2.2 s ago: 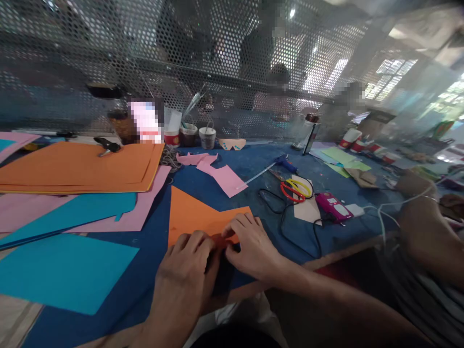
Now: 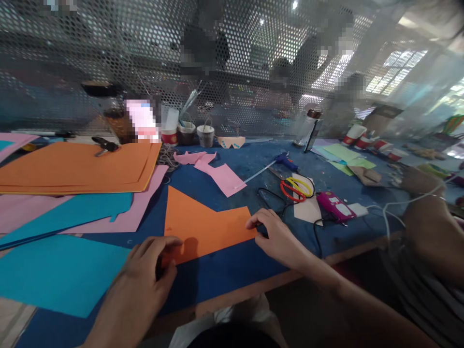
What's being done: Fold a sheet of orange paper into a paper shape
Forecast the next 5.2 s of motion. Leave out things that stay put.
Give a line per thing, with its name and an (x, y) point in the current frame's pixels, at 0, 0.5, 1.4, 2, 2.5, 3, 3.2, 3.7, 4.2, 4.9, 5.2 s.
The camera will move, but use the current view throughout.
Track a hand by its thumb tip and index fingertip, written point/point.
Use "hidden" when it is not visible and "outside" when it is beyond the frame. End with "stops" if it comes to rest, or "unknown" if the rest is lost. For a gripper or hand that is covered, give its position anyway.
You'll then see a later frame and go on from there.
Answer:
orange paper sheet folded into a triangle: (199, 228) (199, 230) (197, 225) (198, 228) (199, 229) (199, 230) (196, 221) (196, 217) (198, 225) (199, 229) (198, 230)
left hand: (173, 257)/(177, 245) (164, 258)/(171, 247) (192, 250)/(180, 233) (174, 254)/(176, 235) (170, 255)/(175, 237) (169, 257)/(172, 243) (199, 247)/(200, 248) (202, 247)/(201, 247) (191, 249)/(191, 244) (173, 256)/(176, 247) (169, 256)/(174, 248)
right hand: (265, 235)/(251, 229) (267, 234)/(251, 229) (226, 244)/(226, 238) (248, 241)/(237, 236) (261, 234)/(246, 233) (248, 234)/(238, 234) (222, 243)/(219, 243) (222, 246)/(218, 242) (244, 243)/(234, 237) (264, 234)/(250, 231) (264, 234)/(250, 231)

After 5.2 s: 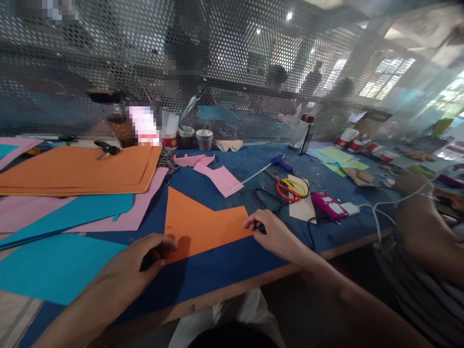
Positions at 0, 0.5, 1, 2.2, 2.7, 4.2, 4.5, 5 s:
orange paper sheet folded into a triangle: (197, 228) (198, 227) (200, 232) (216, 260) (198, 271) (199, 275) stops
left hand: (169, 252)/(174, 246) (160, 248)/(168, 239) (155, 240)/(158, 226) (209, 205)/(209, 203) (225, 209)/(223, 208) (224, 219)/(224, 214) (215, 223)/(223, 208) (207, 226)/(221, 210)
right hand: (260, 232)/(247, 229) (243, 215)/(233, 202) (237, 217)/(233, 218) (263, 207)/(260, 209) (251, 201)/(250, 203) (241, 203)/(235, 202) (240, 206)/(233, 202) (238, 207)/(240, 196)

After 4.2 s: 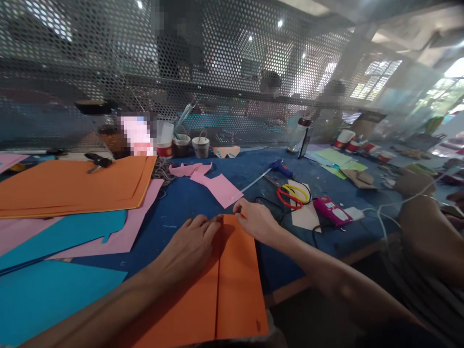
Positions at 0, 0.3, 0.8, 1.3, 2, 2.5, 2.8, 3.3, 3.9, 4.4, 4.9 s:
orange paper sheet folded into a triangle: (199, 300) (200, 299) (199, 300) (197, 303) (198, 304) (197, 307) (199, 303) (195, 301) (193, 301) (186, 286) (188, 285)
rectangular orange paper strip: hidden hidden hidden hidden (234, 271) (234, 268) (234, 266) (237, 269) (236, 270) (239, 258) (241, 255)
left hand: (224, 233)/(224, 228) (215, 237)/(223, 221) (206, 242)/(221, 222) (202, 255)/(220, 233) (210, 254)/(221, 233) (210, 254)/(221, 233) (211, 251)/(223, 231) (212, 265)/(223, 241) (213, 264)/(223, 240) (211, 265)/(223, 242) (210, 267)/(220, 240)
right hand: (241, 214)/(235, 213) (241, 217)/(233, 213) (239, 219)/(241, 207) (239, 225)/(235, 231) (243, 236)/(237, 236) (242, 238)/(238, 239) (243, 232)/(240, 237) (246, 240)/(241, 238) (244, 249)/(237, 251) (244, 241)/(241, 237) (249, 239)/(244, 239)

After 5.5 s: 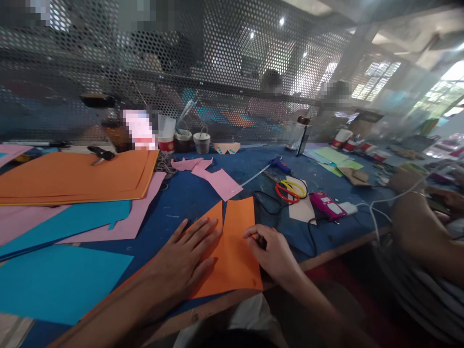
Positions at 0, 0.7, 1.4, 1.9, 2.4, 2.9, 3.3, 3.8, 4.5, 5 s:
orange paper sheet folded into a triangle: (188, 269) (184, 262) stops
rectangular orange paper strip: (240, 245) (241, 238) (241, 242) (243, 244) (244, 243) (245, 244) (246, 244) (248, 244) stops
left hand: (213, 258)/(224, 231) (212, 268)/(224, 242) (220, 314)/(225, 253) (221, 315)/(226, 254) (222, 319)/(227, 255) (222, 317)/(226, 258) (220, 311)/(225, 260) (220, 316)/(225, 263) (213, 307)/(224, 272) (201, 307)/(224, 282)
right hand: (251, 239)/(243, 239) (256, 240)/(246, 238) (254, 247)/(246, 246) (253, 259)/(245, 256) (258, 264)/(247, 264) (260, 267)/(249, 270) (259, 268)/(248, 264) (260, 274)/(249, 268) stops

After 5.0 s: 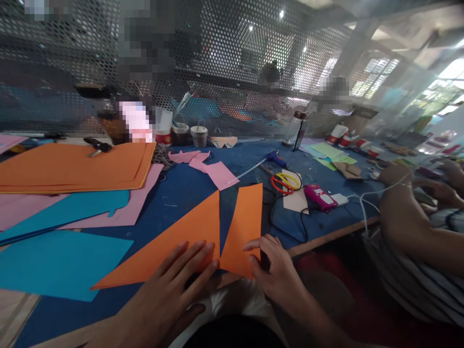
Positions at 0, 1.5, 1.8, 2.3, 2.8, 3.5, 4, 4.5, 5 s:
orange paper sheet folded into a triangle: (180, 244) (180, 256) (180, 256) (185, 248) (187, 249) (190, 246) (192, 247) (191, 250) (196, 253)
rectangular orange paper strip: (244, 231) (208, 202) (205, 192) (215, 165) (217, 162) (219, 170) (222, 159) (221, 160) (216, 163)
left hand: (198, 287)/(220, 264) (200, 216)/(195, 189) (189, 203)/(185, 186) (182, 207)/(181, 192) (178, 211)/(185, 199) (180, 211)/(187, 200) (181, 213)/(187, 202) (184, 215)/(187, 204) (190, 231)/(193, 208)
right hand: (255, 257)/(245, 251) (226, 193)/(216, 185) (232, 172)/(223, 167) (229, 150)/(230, 151) (232, 152)/(234, 152) (237, 165)/(232, 157) (239, 155)/(237, 146) (232, 157)/(234, 153) (234, 159)/(231, 159)

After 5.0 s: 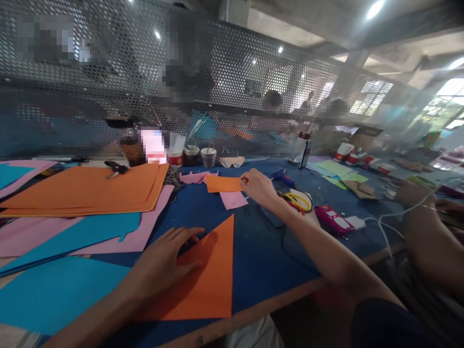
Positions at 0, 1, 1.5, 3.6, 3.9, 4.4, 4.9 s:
orange paper sheet folded into a triangle: (203, 282) (208, 274) (208, 274) (208, 274) (208, 274) (205, 285) (205, 268)
rectangular orange paper strip: (225, 184) (229, 184) (227, 183) hidden (259, 164) stops
left hand: (198, 258)/(202, 231) (193, 257)/(202, 236) (193, 258)/(202, 237) (191, 262)/(200, 241) (194, 259)/(202, 241) (194, 258)/(202, 240) (198, 248)/(201, 232)

